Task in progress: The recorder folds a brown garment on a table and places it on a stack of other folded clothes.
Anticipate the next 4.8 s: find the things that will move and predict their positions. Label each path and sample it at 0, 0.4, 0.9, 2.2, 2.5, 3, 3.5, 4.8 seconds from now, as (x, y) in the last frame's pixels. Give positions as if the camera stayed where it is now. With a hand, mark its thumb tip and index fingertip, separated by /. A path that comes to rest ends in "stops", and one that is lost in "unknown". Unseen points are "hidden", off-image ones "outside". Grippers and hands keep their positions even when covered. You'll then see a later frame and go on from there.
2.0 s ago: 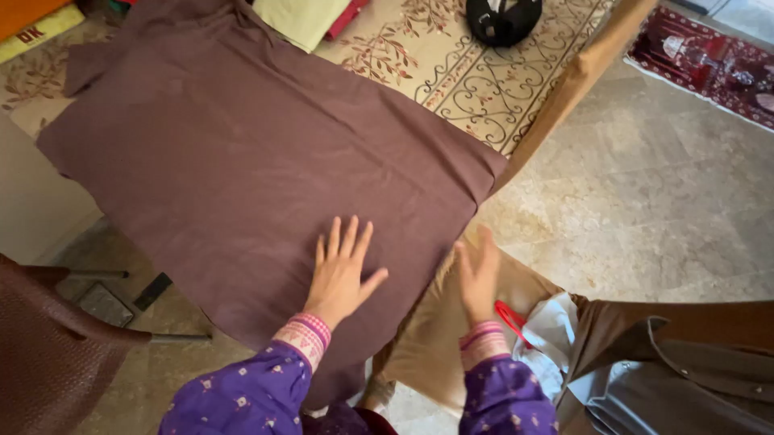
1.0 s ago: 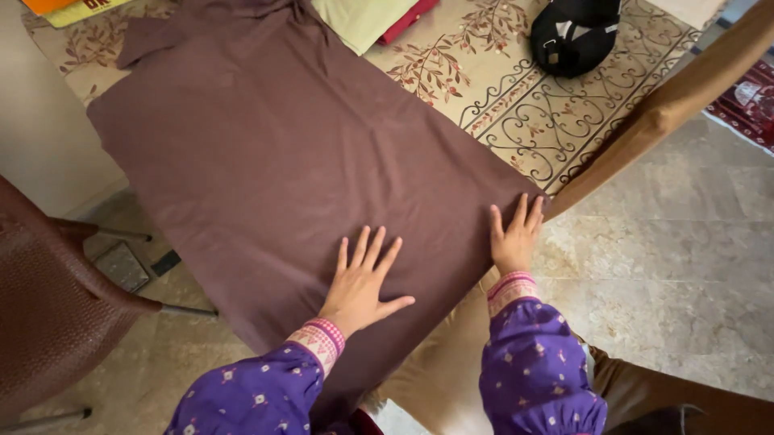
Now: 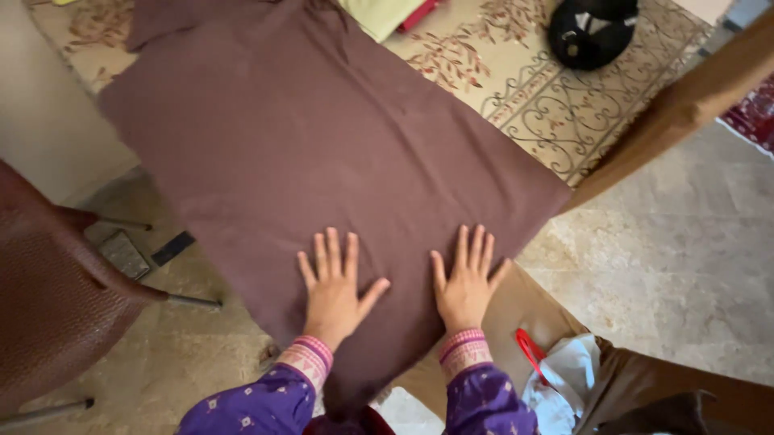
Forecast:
brown garment: (324, 169) (317, 157) (329, 167) (321, 98) (330, 133) (312, 136) (327, 158) (329, 110)
left hand: (384, 276)/(349, 229) (324, 268)/(301, 221) (165, 188)/(161, 170) outside outside (208, 65)/(194, 87) (190, 58)/(201, 58) (145, 76)/(156, 80)
right hand: (436, 255)/(468, 228) (385, 242)/(435, 222) (244, 210)/(285, 176) (242, 15)/outside outside (240, 1)/outside (275, 33)/(282, 26) (208, 71)/(237, 36)

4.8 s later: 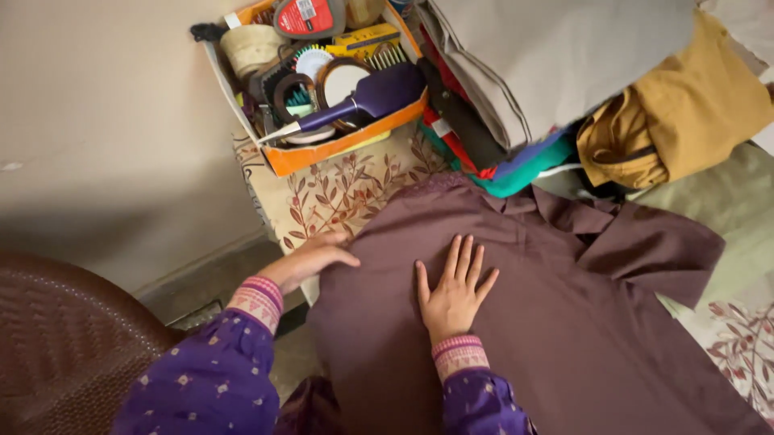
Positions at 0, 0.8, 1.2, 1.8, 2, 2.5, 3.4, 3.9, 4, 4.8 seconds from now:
brown garment: (550, 356) (540, 411) (518, 407) (521, 411) outside outside outside (582, 386) (579, 395) (574, 419)
left hand: (356, 259)/(351, 241) (407, 394)/(423, 369) outside outside outside outside outside outside outside outside
right hand: (420, 264)/(462, 237) (435, 361)/(468, 341) outside outside outside outside outside outside outside outside

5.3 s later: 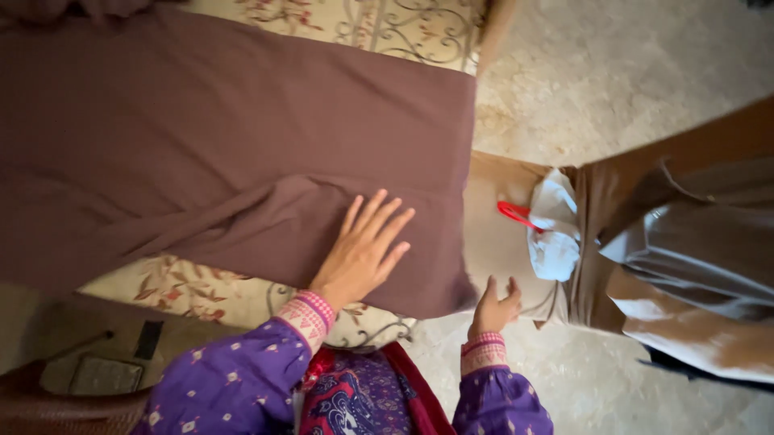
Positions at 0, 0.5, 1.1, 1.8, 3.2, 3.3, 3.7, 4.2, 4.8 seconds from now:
brown garment: (212, 157) (148, 152) (116, 139) (163, 143) (134, 120) (148, 111) (154, 100) (117, 95) (107, 96)
left hand: (407, 248)/(410, 209) (175, 264)/(168, 228) (35, 256)/(29, 255) (37, 111)/(25, 109) outside outside outside outside outside
right hand: (490, 281)/(509, 282) (287, 242)/(288, 220) (242, 212)/(251, 167) (269, 180)/(285, 169) (64, 178)/(54, 150) (63, 138)/(72, 128) (31, 47)/(21, 49) outside outside

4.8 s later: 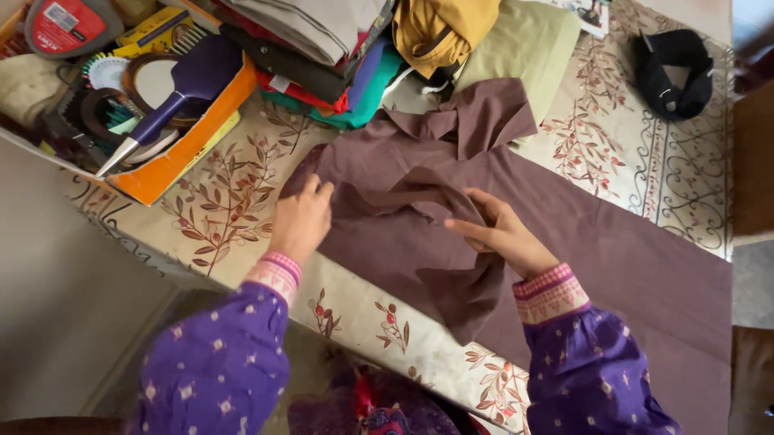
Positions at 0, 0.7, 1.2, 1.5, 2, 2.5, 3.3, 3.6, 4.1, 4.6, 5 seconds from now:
brown garment: (502, 260) (489, 258) (490, 267) (494, 274) (491, 283) (488, 277) (502, 289) (510, 283) (512, 292) (518, 288) (510, 260)
left hand: (323, 205)/(326, 188) (386, 259)/(388, 250) (383, 289)/(404, 275) (380, 285)/(389, 278) (403, 307)/(405, 302) (447, 331)/(456, 324) (470, 354)/(513, 333) (478, 350)/(507, 340) (469, 366)/(493, 359) (410, 298)/(423, 288) (330, 279)/(349, 248)
right hand: (450, 226)/(446, 201) (479, 275)/(483, 248) (479, 316)/(509, 306) (561, 320)/(545, 300) (483, 384)/(506, 359) (504, 376)/(521, 374) (616, 365)/(612, 350) (578, 388)/(628, 366) (583, 404)/(597, 380) (528, 335)/(533, 317) (447, 237)/(462, 222)

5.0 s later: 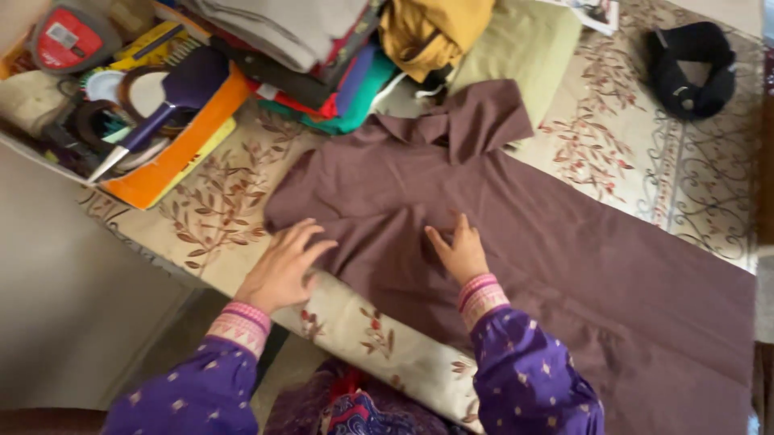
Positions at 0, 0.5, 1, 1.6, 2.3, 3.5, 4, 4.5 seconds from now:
brown garment: (496, 248) (491, 227) (482, 219) (484, 230) (463, 249) (474, 284) (493, 267) (495, 272)
left hand: (312, 271)/(329, 241) (297, 206)/(307, 199) (295, 226)/(310, 205) (355, 242)/(364, 233) (323, 270)/(331, 233) (602, 321)/(611, 298) (622, 270)/(642, 248) (622, 290)/(636, 284)
right hand: (434, 228)/(449, 213) (435, 195)/(437, 188) (421, 201)/(412, 196) (419, 232)/(426, 207) (339, 276)/(360, 230) (665, 360)/(685, 336) (702, 312)/(705, 279) (710, 350)/(717, 339)

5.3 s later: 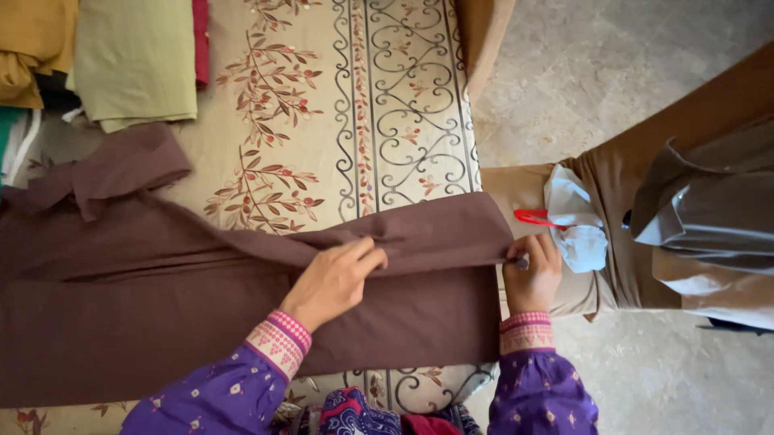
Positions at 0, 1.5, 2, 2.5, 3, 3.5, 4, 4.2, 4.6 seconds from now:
brown garment: (181, 308) (160, 316) (158, 290) (185, 268) (196, 272) (211, 262) (191, 273) (165, 276) (183, 276)
left hand: (359, 272)/(376, 263) (340, 294)/(328, 289) (121, 281)/(116, 289) (99, 291)/(103, 273) (119, 295)/(117, 274) (162, 283)/(160, 270) (90, 321)/(83, 315) (142, 324)/(145, 301) (188, 321)/(201, 289)
right hand: (514, 257)/(515, 255) (467, 310)/(453, 288) (202, 224)/(197, 215) (146, 199)/(170, 194) (141, 207)/(174, 176) (54, 333)/outside (141, 303)/(119, 270) (235, 302)/(197, 290) (294, 301)/(283, 283)

